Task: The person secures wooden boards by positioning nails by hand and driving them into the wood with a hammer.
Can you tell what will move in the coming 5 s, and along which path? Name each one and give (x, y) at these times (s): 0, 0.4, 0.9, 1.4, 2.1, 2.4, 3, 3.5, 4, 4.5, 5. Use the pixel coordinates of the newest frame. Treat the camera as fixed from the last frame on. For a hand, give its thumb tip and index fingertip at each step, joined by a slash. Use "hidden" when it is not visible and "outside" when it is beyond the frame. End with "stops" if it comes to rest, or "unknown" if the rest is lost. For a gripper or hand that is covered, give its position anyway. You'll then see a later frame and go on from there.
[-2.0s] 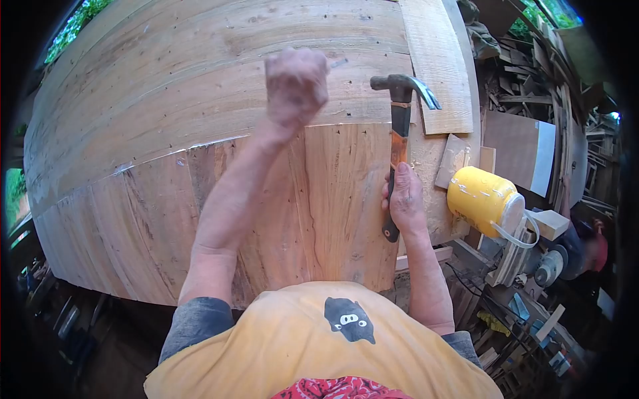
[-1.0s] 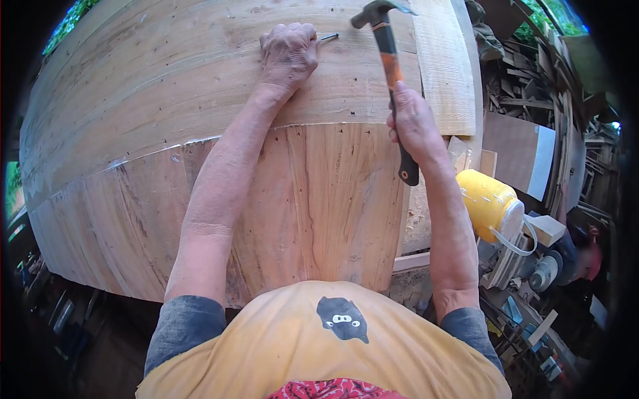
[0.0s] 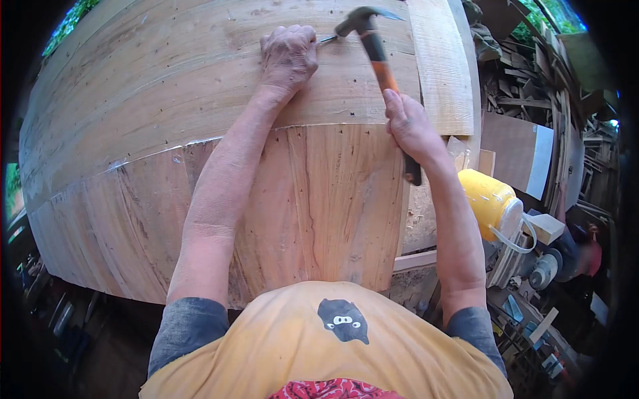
claw hammer with orange and black handle: (385, 79) (416, 113) (410, 97) (483, 77) (455, 74) (401, 90) (393, 100) (394, 98) (439, 80) (399, 155) (394, 165)
long steel nail: (326, 40) (327, 34) (331, 43) (337, 50) (338, 49) (339, 50) (338, 51) (339, 52) (339, 52) (347, 53) (299, 83)
left hand: (317, 43)/(312, 44) (316, 39)/(309, 42) (320, 43)/(313, 45) (328, 52)/(322, 52) (328, 51)/(321, 51) (329, 51)/(322, 51) (329, 52)/(323, 52) (328, 51)/(323, 51) (328, 50)/(323, 50) (335, 66)/(333, 71) (283, 91)/(279, 93)
right hand: (396, 86)/(394, 108) (417, 129)/(406, 148) (417, 110)/(408, 129) (484, 107)/(446, 115) (456, 101)/(431, 118) (404, 112)/(399, 131) (396, 114)/(404, 130) (395, 113)/(404, 126) (423, 108)/(418, 119) (397, 178)/(395, 189) (387, 183)/(391, 190)

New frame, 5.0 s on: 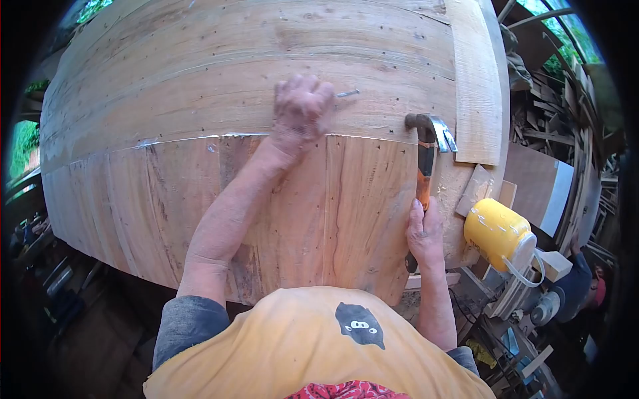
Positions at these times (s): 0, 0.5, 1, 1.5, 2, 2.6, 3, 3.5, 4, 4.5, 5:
claw hammer with orange and black handle: (423, 187) (425, 151) (440, 131) (451, 131) (434, 121) (431, 156) (405, 138) (351, 65) (358, 53) (345, 76) (360, 96)
long steel nail: (345, 94) (282, 64) (285, 66) (385, 68) (386, 68) (351, 81) (275, 63) stops
left hand: (329, 99)/(326, 100) (269, 72)/(264, 75) (276, 73)/(273, 77) (374, 69)/(370, 68) (376, 69)/(372, 68) (339, 87)/(335, 88) (261, 69)/(257, 73) (267, 70)/(263, 72) stops
right hand: (415, 203)/(416, 209) (428, 171)/(413, 180) (444, 144)/(434, 161) (455, 145)/(436, 163) (435, 129)/(432, 147) (431, 170)/(417, 185) (410, 155)/(398, 172) (355, 92)/(353, 117) (364, 79)/(359, 100) (350, 88)/(356, 116) (364, 114)/(365, 140)

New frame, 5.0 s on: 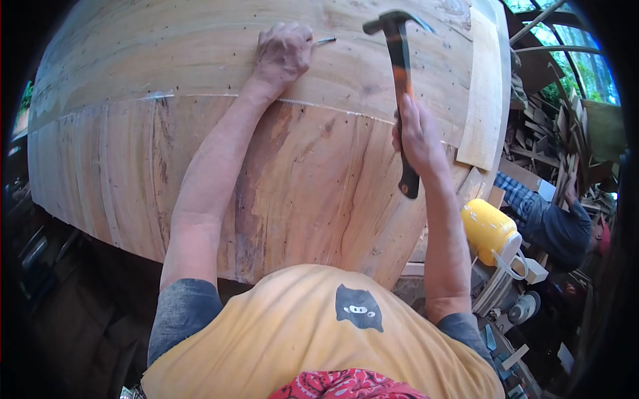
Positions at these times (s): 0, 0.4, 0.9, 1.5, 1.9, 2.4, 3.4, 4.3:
claw hammer with orange and black handle: (402, 85) (401, 157) (405, 86) (397, 61) (445, 34) (536, 16) (494, 33) (453, 34)
long steel nail: (323, 42) (330, 66) (331, 29) stops
left hand: (312, 42)/(307, 41) (319, 71)/(314, 73) (321, 34)/(316, 34) stops
right hand: (405, 100)/(398, 124) (401, 171)/(394, 184) (409, 103)/(397, 120) (396, 70)/(396, 91) (437, 55)/(417, 68) (531, 32)/(478, 29) (476, 52)/(435, 59) (467, 56)/(425, 67)

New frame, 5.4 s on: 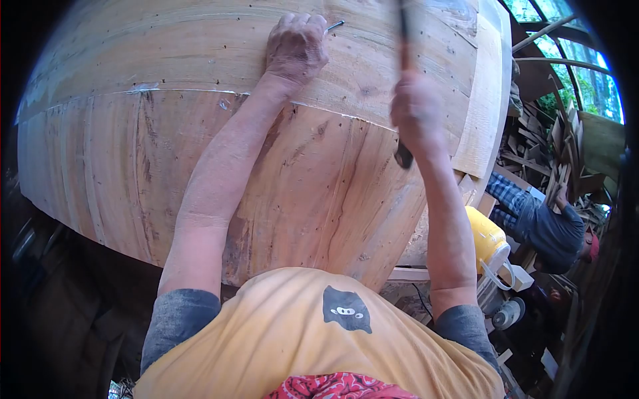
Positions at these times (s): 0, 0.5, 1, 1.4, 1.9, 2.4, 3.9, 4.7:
claw hammer with orange and black handle: (407, 56) (416, 124) (394, 140) (434, 114) (398, 106) (422, 105) (446, 107) (394, 104)
long steel nail: (333, 26) (335, 27) (312, 64) (314, 63) (314, 65) stops
left hand: (323, 32)/(319, 30) (326, 31)/(319, 33) (296, 63)/(291, 63) (300, 65)/(296, 63) (300, 68)/(297, 67) (301, 67)/(297, 67) (305, 73)/(300, 75) (301, 75)/(300, 76)
right hand: (405, 73)/(398, 91) (419, 142)/(398, 156) (396, 158)/(379, 172) (440, 148)/(407, 152) (400, 129)/(392, 147) (428, 135)/(399, 146) (445, 139)/(414, 135) (394, 128)/(386, 143)

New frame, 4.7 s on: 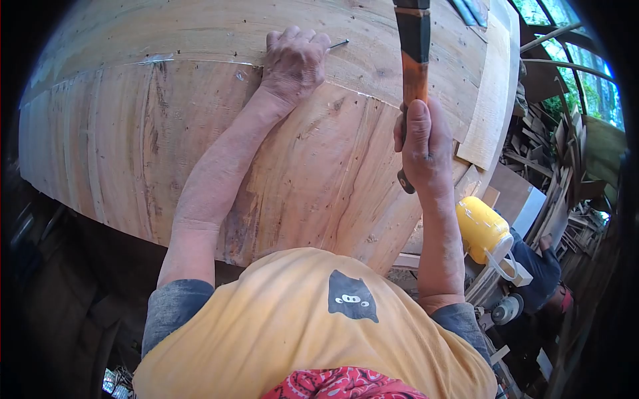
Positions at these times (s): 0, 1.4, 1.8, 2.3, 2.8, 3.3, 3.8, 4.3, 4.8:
claw hammer with orange and black handle: (414, 80) (404, 136) (404, 133) (395, 143) (407, 143) (394, 129) (415, 139) (385, 142) (475, 170)
long steel nail: (337, 45) (350, 61) (286, 66) (320, 78) (323, 76) stops
left hand: (320, 51)/(320, 52) (336, 67)/(334, 68) (275, 78)/(272, 79) (305, 85)/(305, 85) (306, 77)/(304, 78) (308, 76)/(305, 78) (308, 65)/(304, 63) stops
right hand: (415, 101)/(405, 117) (400, 150)/(401, 162) (400, 147)/(398, 160) (398, 158)/(385, 168) (414, 164)/(393, 170) (397, 147)/(389, 161) (420, 161)/(392, 161) (382, 158)/(378, 169) (457, 187)/(413, 168)

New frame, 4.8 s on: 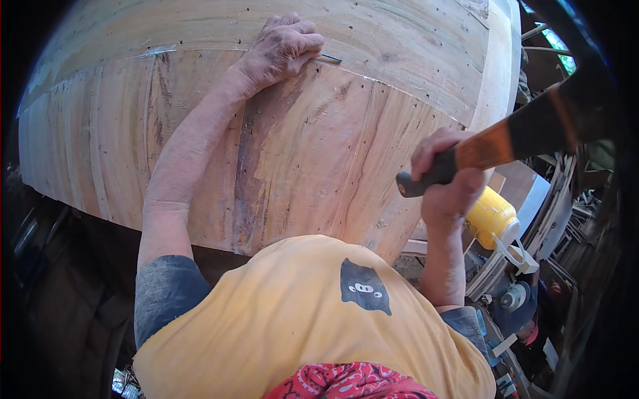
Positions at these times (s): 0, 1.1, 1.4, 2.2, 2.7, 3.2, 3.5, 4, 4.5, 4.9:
claw hammer with orange and black handle: (485, 148) (420, 156) (412, 167) (410, 170) (410, 170) (411, 171) (410, 172) (449, 61) outside outside
long steel nail: (329, 58) (345, 91) (349, 101) outside outside outside outside outside stops
left hand: (316, 53)/(312, 52) (327, 71)/(324, 73) (333, 110)/(331, 111) (307, 1)/outside outside outside outside outside stops
right hand: (469, 163)/(423, 148) (421, 171)/(408, 181) (402, 179)/(404, 188) (394, 180)/(404, 185) (395, 181)/(405, 185) (396, 179)/(406, 183) (399, 180)/(405, 182) (450, 74)/(441, 87) outside/(418, 13) outside

